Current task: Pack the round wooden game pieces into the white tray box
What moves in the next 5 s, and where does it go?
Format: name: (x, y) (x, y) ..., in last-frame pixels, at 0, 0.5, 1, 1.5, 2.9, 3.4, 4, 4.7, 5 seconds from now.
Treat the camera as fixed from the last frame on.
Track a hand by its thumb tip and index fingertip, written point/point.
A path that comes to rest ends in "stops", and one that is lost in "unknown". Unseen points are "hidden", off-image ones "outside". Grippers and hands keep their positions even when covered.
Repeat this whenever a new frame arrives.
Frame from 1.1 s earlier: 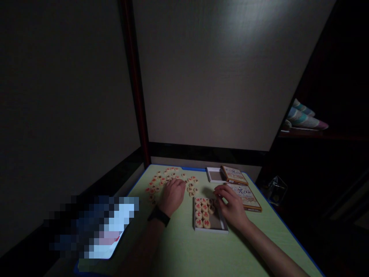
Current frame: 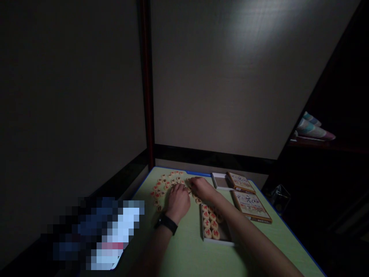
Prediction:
round wooden game piece: (189, 184) (188, 184) (222, 206) (225, 212) (224, 214) hidden hidden hidden hidden
left hand: (185, 194)/(187, 193) (186, 194)/(188, 193) (201, 202)/(205, 202) (204, 205)/(207, 205) (205, 205)/(207, 206) (204, 206)/(207, 207) (190, 195)/(196, 192) (172, 188)/(174, 188) (171, 189)/(174, 187)
right hand: (195, 187)/(191, 188) (191, 190)/(188, 190) (229, 217)/(221, 211) (234, 220)/(226, 218) (229, 222)/(223, 217) (227, 223)/(223, 218) (229, 224)/(223, 219) (197, 196)/(198, 193) (198, 199)/(195, 195)

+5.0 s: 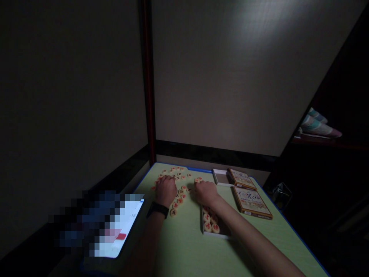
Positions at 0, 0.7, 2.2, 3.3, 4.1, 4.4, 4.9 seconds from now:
round wooden game piece: (180, 192) (177, 193) (217, 199) (225, 207) (225, 206) (224, 205) hidden
round wooden game piece: hidden hidden hidden (213, 202) (227, 212) (220, 217) (221, 219)
left hand: (172, 184)/(175, 182) (167, 176)/(171, 174) (220, 206)/(219, 202) (219, 212)/(214, 201) (221, 207)/(216, 201) (210, 194)/(209, 193) (211, 194)/(209, 194)
right hand: (198, 194)/(195, 190) (182, 194)/(176, 195) (217, 203)/(214, 199) (226, 211)/(226, 211) (228, 216)/(220, 213) (226, 227)/(221, 231) (225, 224)/(216, 222)

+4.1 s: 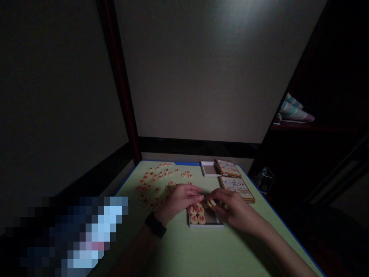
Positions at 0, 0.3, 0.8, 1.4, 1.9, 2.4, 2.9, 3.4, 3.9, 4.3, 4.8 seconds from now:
round wooden game piece: (212, 203) (207, 208) (207, 210) stops
left hand: (205, 199)/(202, 193) (196, 187)/(195, 186) (196, 187)/(195, 187) (196, 187)/(195, 187) (196, 188)/(196, 188) (197, 189)/(197, 188) (196, 189)/(197, 188) (196, 190)/(197, 188) (195, 186)/(194, 186) (182, 179)/(183, 175) (161, 195)/(159, 194)
right hand: (213, 206)/(205, 204) (212, 217)/(208, 222) (211, 214)/(203, 213) (216, 214)/(212, 211) (210, 217)/(206, 212) (211, 217)/(208, 212) (210, 216)/(202, 209) (209, 215)/(203, 210) (218, 214)/(207, 205) (224, 203)/(212, 198) (216, 195)/(211, 194)

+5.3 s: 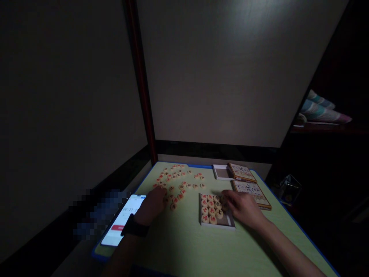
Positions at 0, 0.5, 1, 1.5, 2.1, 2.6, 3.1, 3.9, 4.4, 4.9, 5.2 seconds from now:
round wooden game piece: (203, 185) (203, 185) (202, 184) (215, 187) (221, 207) (224, 208) hidden hidden hidden hidden hidden
round wooden game piece: (195, 186) (195, 186) hidden hidden (202, 189) (203, 188) (206, 193) (227, 211) (226, 215) stops
left hand: (163, 199)/(166, 197) (188, 192)/(190, 193) (195, 188)/(198, 187) (196, 190)/(195, 189) (200, 193)/(200, 191) (203, 193)/(204, 188) (210, 199)/(204, 195) (212, 195)/(213, 205) (211, 196)/(213, 204) (211, 195)/(213, 203) (192, 181)/(196, 183)
right hand: (227, 198)/(222, 197) (215, 187)/(209, 187) (205, 187)/(201, 189) (219, 189)/(213, 190) (231, 216)/(223, 218) (233, 217)/(222, 214) (231, 217)/(225, 218) (229, 210)/(224, 213) (232, 220)/(226, 218) (231, 216)/(225, 216) (229, 216)/(226, 214)

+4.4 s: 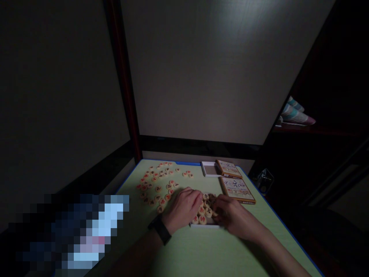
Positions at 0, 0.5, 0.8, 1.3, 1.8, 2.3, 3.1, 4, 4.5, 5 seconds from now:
round wooden game piece: hidden hidden hidden hidden hidden (153, 203) (153, 203) (151, 200) (151, 198) (187, 182)
left hand: (200, 195)/(202, 202) (200, 194)/(202, 201) (181, 180)/(184, 182) (169, 181)/(167, 183) (172, 185)/(169, 188) (150, 169)/(150, 172) (137, 165)/(145, 166) (139, 165)/(145, 167) (139, 165)/(145, 167) (187, 179)/(188, 184)
right hand: (221, 217)/(215, 216) (219, 213)/(214, 214) (218, 214)/(215, 212) (222, 197)/(217, 196) (208, 181)/(202, 178) (174, 172)/(169, 175) (164, 190)/(158, 195) (156, 202)/(152, 203) (153, 201)/(150, 200) (190, 186)/(184, 181)

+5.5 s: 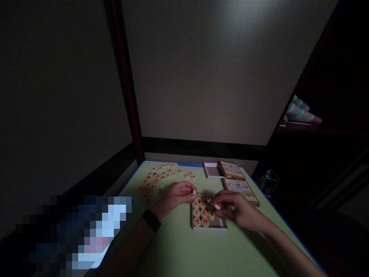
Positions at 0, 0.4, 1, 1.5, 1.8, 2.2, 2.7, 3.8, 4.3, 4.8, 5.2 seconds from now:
round wooden game piece: (217, 206) (221, 220) (218, 222) (217, 223) (217, 223) (217, 223) (217, 223) (217, 223) (217, 223) (217, 223) hidden
round wooden game piece: (194, 192) (195, 193) (195, 194) (200, 205) (208, 212) (221, 222) stops
left hand: (198, 199)/(195, 191) (199, 200)/(197, 193) (199, 202)/(197, 194) (203, 214)/(199, 199) (208, 223)/(204, 204) (208, 211)/(202, 204) (209, 212)/(203, 204) (208, 211)/(203, 204) (208, 207)/(201, 204) (195, 202)/(194, 210) (208, 220)/(204, 220)
right hand: (216, 211)/(211, 208) (225, 225)/(215, 223) (223, 228)/(214, 227) (212, 216)/(205, 204) (207, 219)/(203, 213) (224, 236)/(218, 222) (223, 237)/(215, 225) (225, 243)/(215, 230) (222, 240)/(214, 227) (199, 179)/(196, 176) (192, 177)/(186, 178)

